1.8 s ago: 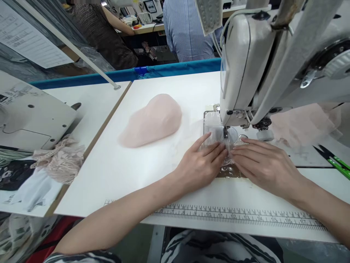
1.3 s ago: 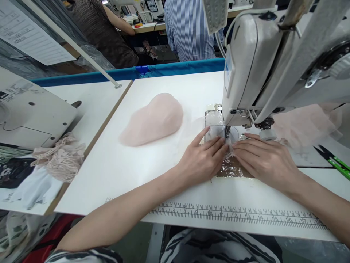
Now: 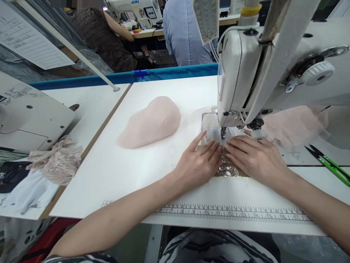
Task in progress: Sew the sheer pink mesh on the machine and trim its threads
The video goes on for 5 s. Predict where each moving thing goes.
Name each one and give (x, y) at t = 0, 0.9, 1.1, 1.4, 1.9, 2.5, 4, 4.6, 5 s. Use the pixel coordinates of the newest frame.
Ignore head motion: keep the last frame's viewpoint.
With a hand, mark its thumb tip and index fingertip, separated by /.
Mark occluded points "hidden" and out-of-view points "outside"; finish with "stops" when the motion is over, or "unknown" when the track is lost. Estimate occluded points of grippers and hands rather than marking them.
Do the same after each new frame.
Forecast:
sheer pink mesh piece: (219, 134) (216, 128) (215, 127) (212, 154) (161, 214) (156, 120) hidden hidden hidden
sheer pink mesh piece: hidden hidden hidden hidden hidden hidden (277, 123) outside (248, 218)
left hand: (222, 160)/(224, 150) (217, 143)/(218, 133) (208, 136)/(210, 134) (197, 155)/(198, 162) (151, 182)/(153, 181) (149, 96)/(152, 100) (280, 170)/(270, 159) (284, 152)/(283, 149) (222, 180)/(229, 174)
right hand: (231, 152)/(226, 146) (233, 148)/(230, 139) (236, 147)/(231, 140) (230, 164)/(219, 146) (174, 166)/(179, 179) (164, 99)/(168, 106) (291, 109)/(281, 108) (283, 235)/(287, 241) (241, 183)/(242, 186)

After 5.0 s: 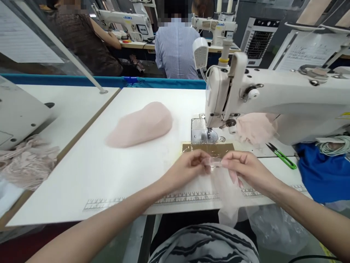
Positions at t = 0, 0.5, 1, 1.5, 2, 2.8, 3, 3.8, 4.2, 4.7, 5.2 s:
sheer pink mesh piece: (227, 190) (211, 178) (213, 174) (213, 175) (213, 175) (212, 178) (212, 179) (212, 183) (212, 172) (213, 170) (213, 164)
left hand: (209, 167)/(214, 162) (212, 153)/(212, 149) (210, 150)/(206, 146) (206, 151)/(209, 151) (206, 152)/(208, 153) (210, 154)/(213, 148) (211, 157)/(214, 154) (210, 161)/(209, 163) (205, 154)/(204, 144) (210, 160)/(211, 152) (210, 155)/(212, 146)
right hand: (222, 163)/(223, 169) (217, 157)/(218, 159) (214, 147)/(216, 151) (216, 152)/(214, 153) (214, 153)/(210, 151) (220, 165)/(213, 169) (221, 165)/(212, 170) (219, 162)/(213, 166) (211, 148)/(210, 151) (217, 144)/(217, 144) (222, 146)/(215, 142)

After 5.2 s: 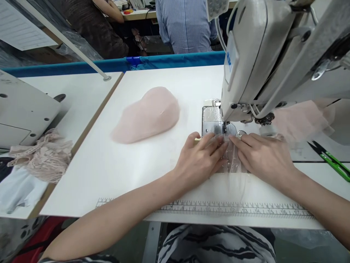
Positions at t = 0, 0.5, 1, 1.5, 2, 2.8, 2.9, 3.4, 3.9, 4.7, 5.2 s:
sheer pink mesh piece: (230, 168) (229, 164) (229, 163) (229, 160) (229, 158) (233, 146) (235, 141) (229, 156) (228, 152) (226, 145) (226, 145)
left hand: (226, 157)/(228, 144) (227, 152)/(228, 140) (227, 152)/(229, 139) (227, 149)/(228, 136) (226, 176)/(223, 162) (228, 153)/(225, 145) (223, 148)/(217, 148) (230, 157)/(216, 160) (219, 168)/(229, 161) (217, 150)/(228, 140) (227, 154)/(229, 146)
right hand: (242, 145)/(233, 138) (244, 143)/(235, 134) (245, 142)/(235, 133) (248, 141)/(238, 131) (242, 153)/(233, 146) (250, 144)/(236, 141) (251, 138)/(240, 140) (240, 154)/(236, 159) (244, 160)/(232, 166) (242, 142)/(233, 145) (237, 148)/(233, 150)

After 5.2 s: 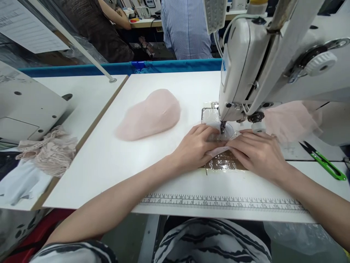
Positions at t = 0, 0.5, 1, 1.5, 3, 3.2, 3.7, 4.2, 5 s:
sheer pink mesh piece: (223, 143) (222, 142) (221, 137) (221, 134) (222, 133) (223, 138) (222, 148) (225, 145) (226, 145)
left hand: (224, 151)/(226, 144) (217, 160)/(225, 151) (217, 151)/(225, 143) (218, 147)/(224, 139) (222, 155)/(217, 133) (218, 146)/(215, 140) (219, 145)/(222, 138) (224, 154)/(224, 139) (224, 154)/(224, 138)
right hand: (233, 146)/(229, 148) (235, 151)/(228, 156) (235, 146)/(229, 148) (238, 143)/(228, 144) (240, 139)/(229, 140) (241, 143)/(227, 144) (241, 149)/(226, 147) (240, 140)/(230, 133) (240, 141)/(231, 135)

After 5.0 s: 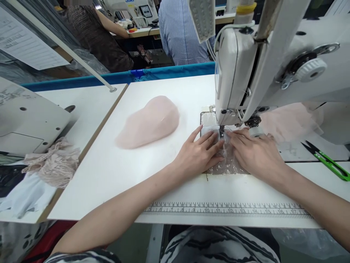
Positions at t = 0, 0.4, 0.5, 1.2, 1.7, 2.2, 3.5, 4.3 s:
sheer pink mesh piece: (226, 149) (221, 148) (221, 146) (228, 140) (228, 137) (229, 138) (224, 147) (222, 145)
left hand: (224, 158)/(223, 142) (219, 173)/(218, 165) (218, 162)/(218, 161) (210, 138)/(220, 143) (219, 140)/(217, 139) (222, 142)/(219, 138) (221, 156)/(225, 149) (218, 158)/(225, 149)
right hand: (240, 145)/(230, 138) (230, 169)/(227, 158) (226, 177)/(226, 157) (241, 143)/(234, 144) (241, 137)/(234, 143) (240, 137)/(236, 145) (240, 162)/(232, 164) (242, 162)/(229, 163)

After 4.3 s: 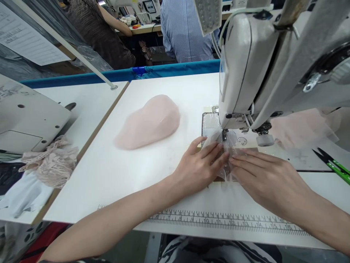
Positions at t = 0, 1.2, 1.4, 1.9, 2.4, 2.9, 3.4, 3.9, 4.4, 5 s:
left hand: (221, 164)/(228, 155) (218, 160)/(228, 152) (218, 155)/(229, 147) (227, 157)/(228, 151) (229, 150)/(227, 143) (216, 144)/(225, 144) (225, 161)/(228, 158) (220, 168)/(225, 159) (218, 159)/(224, 151) (224, 167)/(224, 156)
right hand: (246, 170)/(232, 169) (241, 161)/(230, 162) (241, 158)/(233, 160) (239, 155)/(238, 156) (237, 153)/(236, 151) (235, 151)/(237, 151) (235, 167)/(231, 167) (242, 168)/(229, 168) (238, 161)/(229, 161) (230, 162)/(227, 157)

